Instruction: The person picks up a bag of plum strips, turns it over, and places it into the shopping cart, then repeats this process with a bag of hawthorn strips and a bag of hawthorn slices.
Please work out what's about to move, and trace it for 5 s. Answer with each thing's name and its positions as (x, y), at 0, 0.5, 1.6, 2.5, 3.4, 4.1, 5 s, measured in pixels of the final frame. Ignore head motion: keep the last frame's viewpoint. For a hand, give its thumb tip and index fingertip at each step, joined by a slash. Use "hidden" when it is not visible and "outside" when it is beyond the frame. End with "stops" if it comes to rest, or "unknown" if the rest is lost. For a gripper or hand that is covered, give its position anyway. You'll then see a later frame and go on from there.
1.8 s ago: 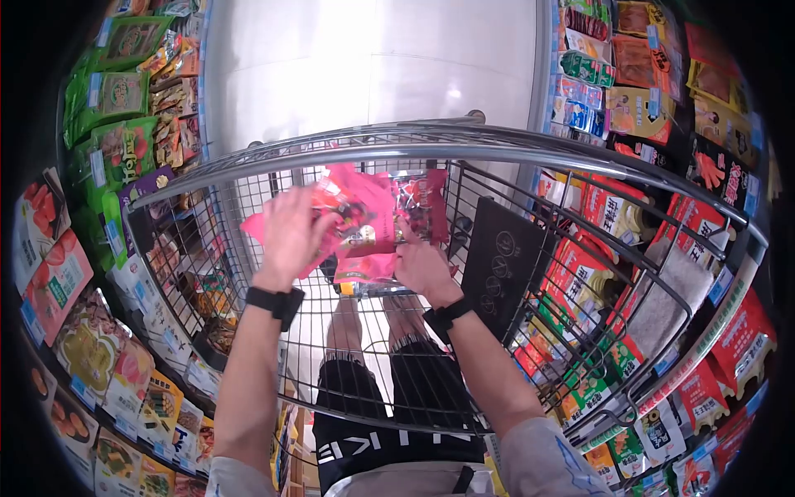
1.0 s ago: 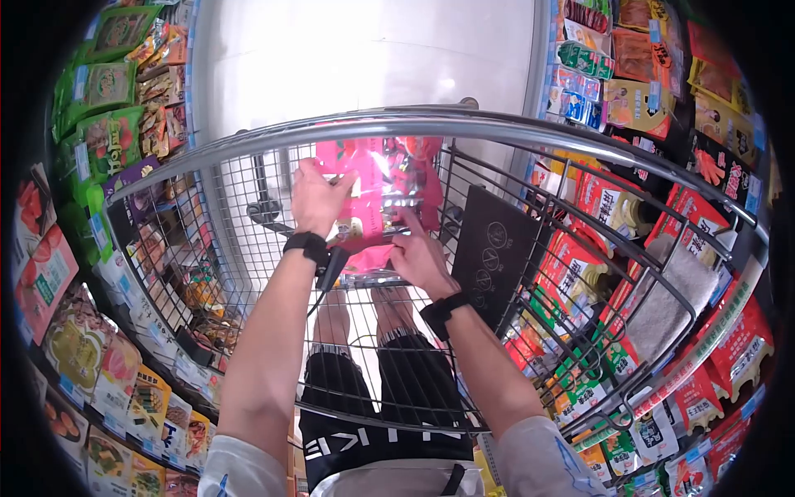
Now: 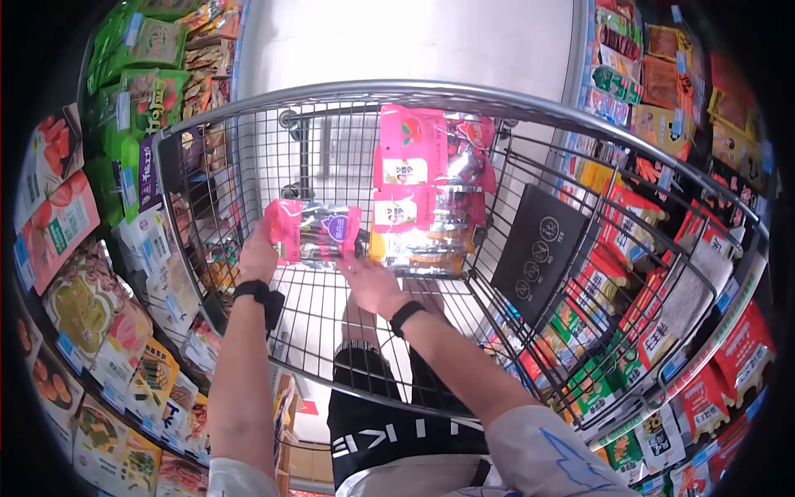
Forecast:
pink hawthorn strip bag with purple label: (313, 232) (311, 242) hidden hidden hidden hidden outside
left hand: (274, 247)/(265, 227) (299, 261)/(284, 245) outside unknown
right hand: (358, 283)/(343, 261) (357, 268)/(356, 253) outside unknown

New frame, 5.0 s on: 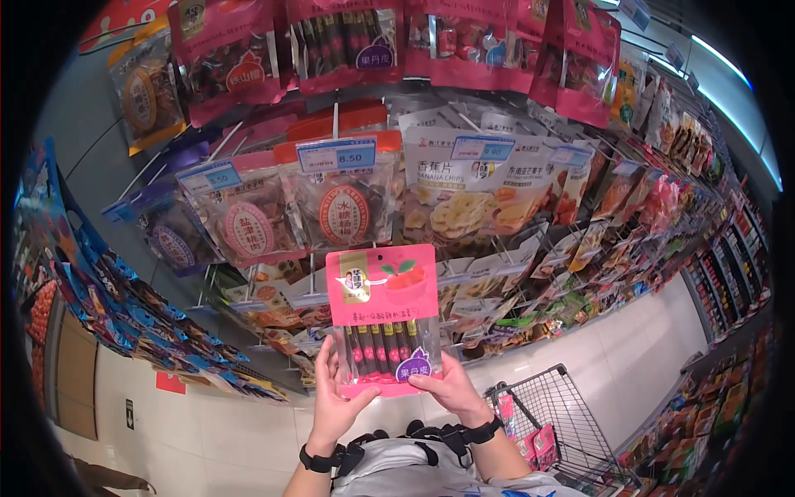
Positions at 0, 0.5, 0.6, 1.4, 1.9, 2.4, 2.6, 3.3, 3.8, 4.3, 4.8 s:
pink hawthorn strip bag with purple label: (385, 322) (369, 341) (362, 339) (380, 334) (384, 324) (401, 343) (412, 338) (373, 344) (379, 336) (388, 362) (382, 380)
left hand: (380, 388)/(341, 339) (401, 407)/(364, 345) (387, 409)/(360, 350) (368, 386)/(355, 352) (368, 375)/(343, 347) (385, 387)/(378, 368) (395, 395)/(391, 368) (338, 380)/(348, 356) (344, 375)/(341, 354) (351, 369)/(347, 360) (351, 375)/(345, 364)
right hand: (412, 379)/(411, 354) (413, 387)/(391, 365) (406, 393)/(389, 370) (421, 385)/(416, 357) (421, 379)/(418, 352) (406, 383)/(397, 351) (414, 380)/(396, 354) (418, 367)/(415, 340) (418, 365)/(413, 349) (417, 364)/(414, 346) (416, 368)/(410, 352)

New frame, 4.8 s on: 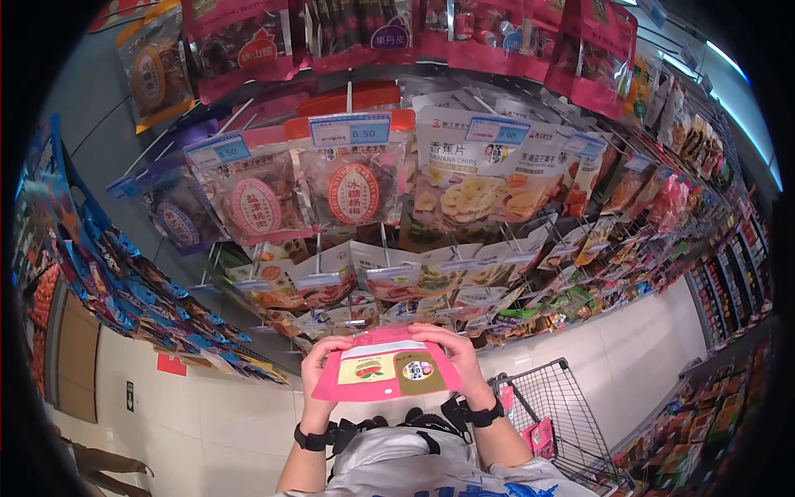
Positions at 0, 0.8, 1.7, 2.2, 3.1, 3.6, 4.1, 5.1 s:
pink hawthorn strip bag with purple label: (385, 364) (387, 343) (376, 341) (383, 362) (461, 369) (567, 385) (527, 408) (511, 409)
left hand: (355, 357)/(348, 346) (341, 361)/(346, 342) (329, 351)/(349, 352) (349, 385)/(350, 365) (432, 382)/(426, 348) (556, 381)/(552, 372) (520, 409)/(519, 408) (496, 415)/(491, 414)
right hand: (420, 353)/(415, 335) (448, 350)/(425, 331) (441, 341)/(416, 342) (420, 381)/(414, 366) (473, 403)/(468, 394) (578, 415)/(573, 407) (525, 431)/(526, 428) (504, 429)/(514, 415)

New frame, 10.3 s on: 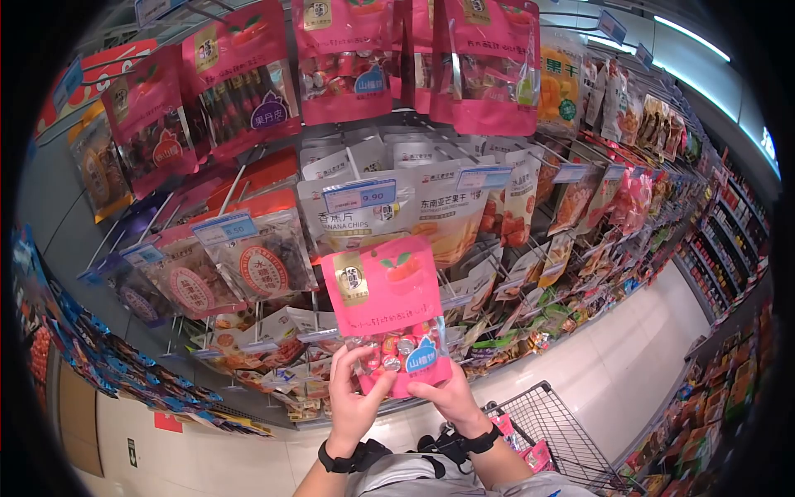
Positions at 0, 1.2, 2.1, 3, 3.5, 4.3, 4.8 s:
pink hawthorn slice bag with blue label: (386, 318) (364, 330) (374, 321) (365, 345) (360, 332) (363, 330) (369, 332)
left hand: (398, 381)/(364, 347) (359, 372)/(360, 350) (365, 368)/(339, 342) (367, 394)/(364, 344) (342, 366)/(341, 339) (332, 354)/(337, 334) (346, 359)/(342, 347)
right hand: (412, 386)/(413, 362) (418, 374)/(423, 334) (408, 384)/(405, 361) (405, 388)/(379, 369) (412, 366)/(414, 334) (410, 362)/(413, 335) (415, 362)/(421, 332)

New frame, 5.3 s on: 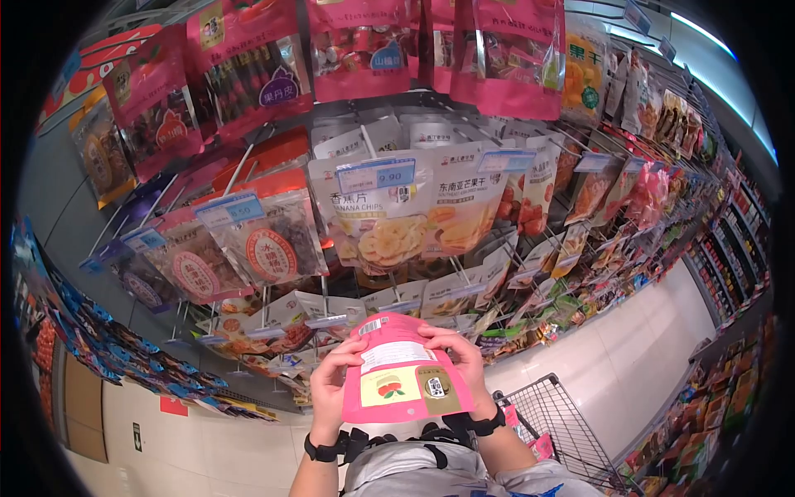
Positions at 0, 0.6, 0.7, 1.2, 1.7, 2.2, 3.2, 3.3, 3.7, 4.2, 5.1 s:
pink hawthorn slice bag with blue label: (399, 369) (380, 338) (381, 342) (393, 375) (378, 378) (441, 400) (543, 436) (543, 428) (525, 424) (522, 424) (573, 410)
left hand: (369, 371)/(362, 361) (352, 372)/(334, 360) (348, 374)/(337, 359) (346, 376)/(348, 353) (344, 381)/(345, 369) (404, 387)/(422, 384) (522, 454)/(515, 448) (513, 453)/(509, 442) (498, 448)/(501, 436) (511, 444)/(504, 440) (517, 366)/(518, 351)
right hand: (422, 363)/(427, 345) (430, 359)/(427, 347) (433, 360)/(426, 347) (424, 375)/(417, 358) (407, 382)/(404, 370) (458, 416)/(454, 401) (545, 446)/(544, 443) (545, 439)/(546, 437) (526, 437)/(538, 432) (520, 440)/(531, 429) (539, 368)/(537, 351)

